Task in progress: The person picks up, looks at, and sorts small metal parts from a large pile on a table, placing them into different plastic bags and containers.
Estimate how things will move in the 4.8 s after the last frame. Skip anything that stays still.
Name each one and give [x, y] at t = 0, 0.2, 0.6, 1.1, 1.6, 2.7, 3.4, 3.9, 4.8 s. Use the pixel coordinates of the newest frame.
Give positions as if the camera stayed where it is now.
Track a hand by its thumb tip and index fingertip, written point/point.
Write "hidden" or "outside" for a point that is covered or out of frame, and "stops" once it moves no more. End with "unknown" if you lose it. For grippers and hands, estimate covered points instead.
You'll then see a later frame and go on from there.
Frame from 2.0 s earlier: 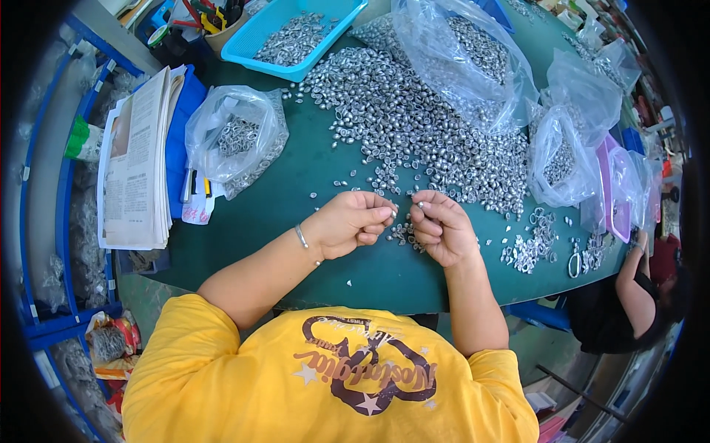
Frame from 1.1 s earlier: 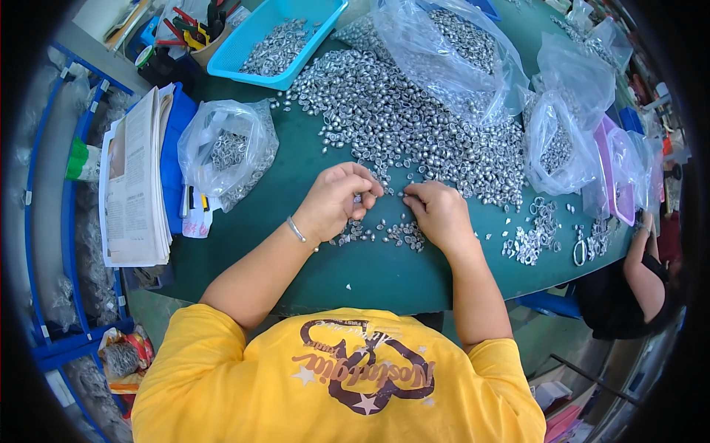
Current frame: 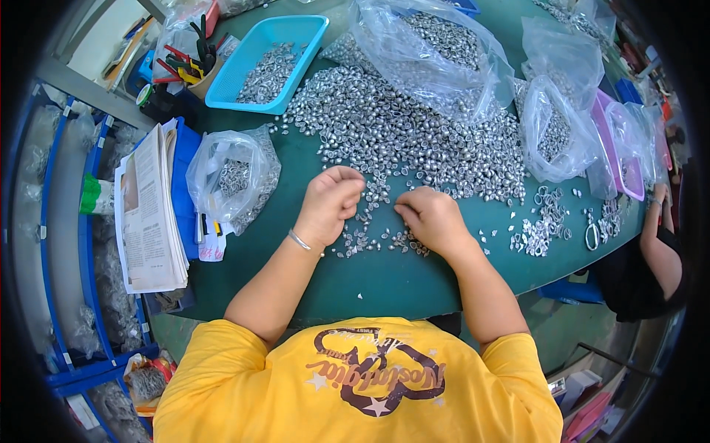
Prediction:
handful of small silver metal parts: hidden [452, 199] hidden hidden hidden hidden hidden hidden [442, 223]
left hand: [360, 184]/[363, 181] [385, 204]/[385, 199] [380, 197]/[379, 195] [391, 189]/[389, 184] [389, 194]/[395, 195] [355, 203]/[359, 203] [386, 236]/[384, 229] [382, 227]/[384, 223] [391, 227]/[395, 231]
right hand: [402, 205]/[403, 203] [434, 187]/[430, 188] [425, 187]/[423, 185] [414, 177]/[412, 174] [430, 195]/[434, 195] [415, 220]/[417, 218] [415, 236]/[413, 232] [441, 224]/[438, 224] [418, 229]/[415, 221]

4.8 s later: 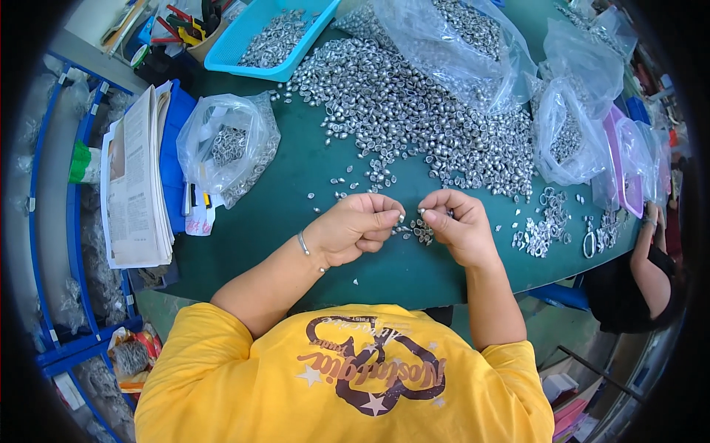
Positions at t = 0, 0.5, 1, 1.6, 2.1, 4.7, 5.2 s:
left hand: [396, 212]/[400, 216] [392, 212]/[398, 217] [349, 187]/[358, 185] [320, 260]/[320, 252] [322, 282]/[316, 279] unknown
right hand: [424, 216]/[421, 207] [425, 225]/[423, 215] [436, 233]/[434, 226] [424, 236]/[420, 244] [412, 227]/[408, 230] [352, 173]/[353, 171] [355, 165]/[356, 165]

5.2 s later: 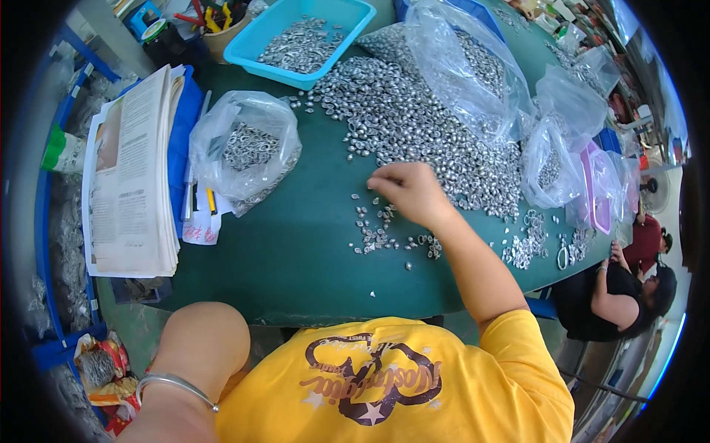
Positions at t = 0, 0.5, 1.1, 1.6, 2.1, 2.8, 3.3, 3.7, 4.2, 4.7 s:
handful of small silver metal parts: hidden [428, 187] hidden hidden [471, 207] hidden hidden hidden hidden hidden
right hand: [376, 183]/[374, 182] [421, 159]/[421, 175] [392, 168]/[368, 168] [421, 169]/[414, 181] [479, 178]/[473, 182] [498, 182]/[491, 197] [499, 188]/[490, 204] [499, 193]/[492, 208] [497, 191]/[491, 206] [489, 193]/[485, 206]

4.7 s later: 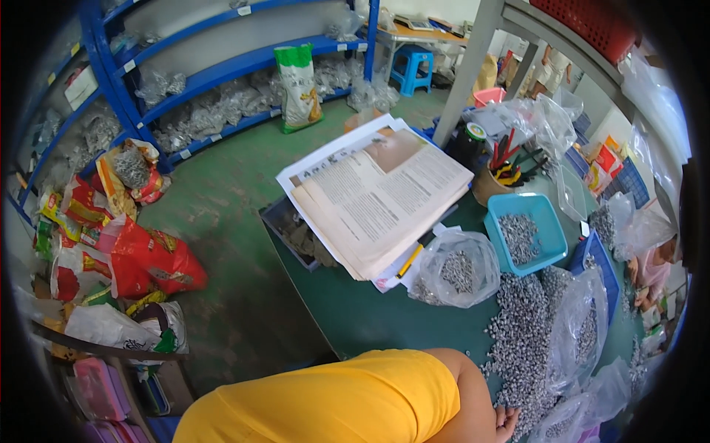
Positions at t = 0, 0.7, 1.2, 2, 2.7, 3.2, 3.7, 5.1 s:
left hand: [546, 441]/outside [541, 428]/[530, 438] [535, 425]/[523, 436] [447, 336]/[449, 348] [445, 338]/[445, 351] [444, 341]/[443, 352] [459, 363]/[454, 369] unknown
right hand: [520, 410]/[510, 415] [520, 406]/[510, 407] [520, 407]/[511, 411] [521, 419]/[528, 394] [523, 426]/[507, 432] [575, 431]/[578, 421] [557, 424]/[566, 418] [402, 406]/[408, 396]

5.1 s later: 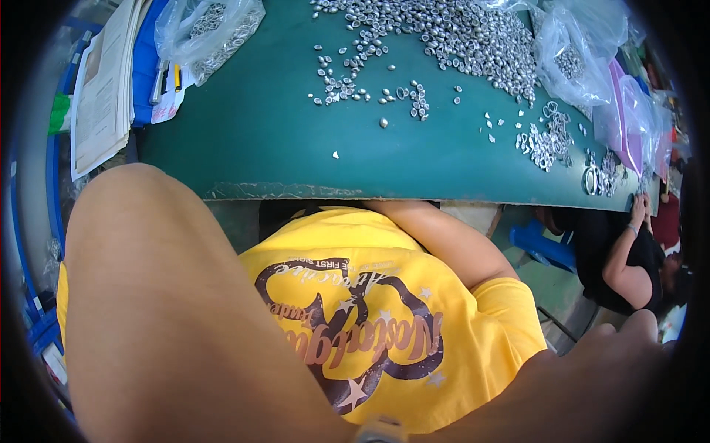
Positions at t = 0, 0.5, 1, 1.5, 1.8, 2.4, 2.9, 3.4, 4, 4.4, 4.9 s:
left hand: outside/[539, 433] [446, 409]/[469, 365] [306, 139]/[308, 127] [379, 133]/[383, 123] [369, 135]/[370, 127] [352, 105]/[352, 92] [321, 99]/[320, 91] [340, 125]/[351, 110] [351, 83]/[353, 73] [354, 96]/[359, 85] [359, 108]/[362, 95]
right hand: [364, 169]/[358, 153] [398, 220]/[388, 206] [420, 233]/[419, 226] [432, 244]/[427, 235] [440, 185]/[440, 178] [388, 104]/[397, 90] outside [366, 165]/[365, 112] [383, 88]/[375, 75] [378, 92]/[376, 85] [376, 112]/[375, 94]

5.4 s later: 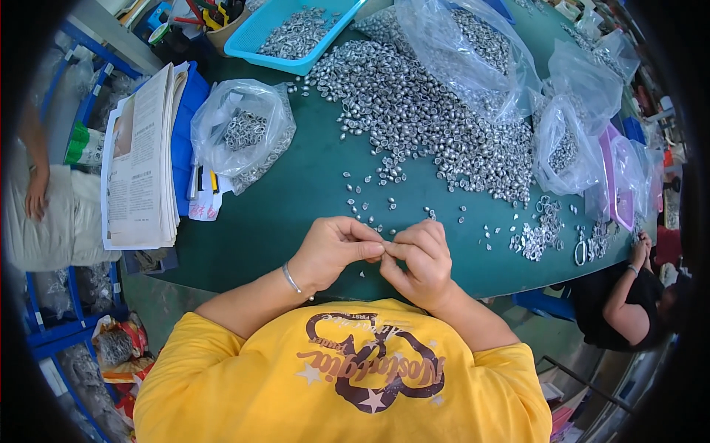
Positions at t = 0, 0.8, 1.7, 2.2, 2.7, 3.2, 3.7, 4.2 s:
small oval silver metal shell: [384, 245] hidden [234, 219] [258, 217] [321, 210] [343, 229] [351, 229] [358, 236]
thin metal pick tool: hidden hidden hidden hidden [370, 199] [356, 230] [363, 232] [364, 240]
left hand: [374, 247]/[377, 239] [267, 255]/[268, 244] [231, 222]/[233, 212] [251, 222]/[253, 212] [308, 210]/[315, 202] [330, 222]/[340, 221] [338, 222]/[349, 222] [348, 235]/[359, 243]
right hand: [387, 252]/[389, 244] [212, 192]/[200, 180] [206, 166]/[207, 164] [217, 185]/[202, 177] [394, 213]/[386, 200] [376, 241]/[374, 229] [376, 236]/[373, 231] [364, 243]/[373, 241]

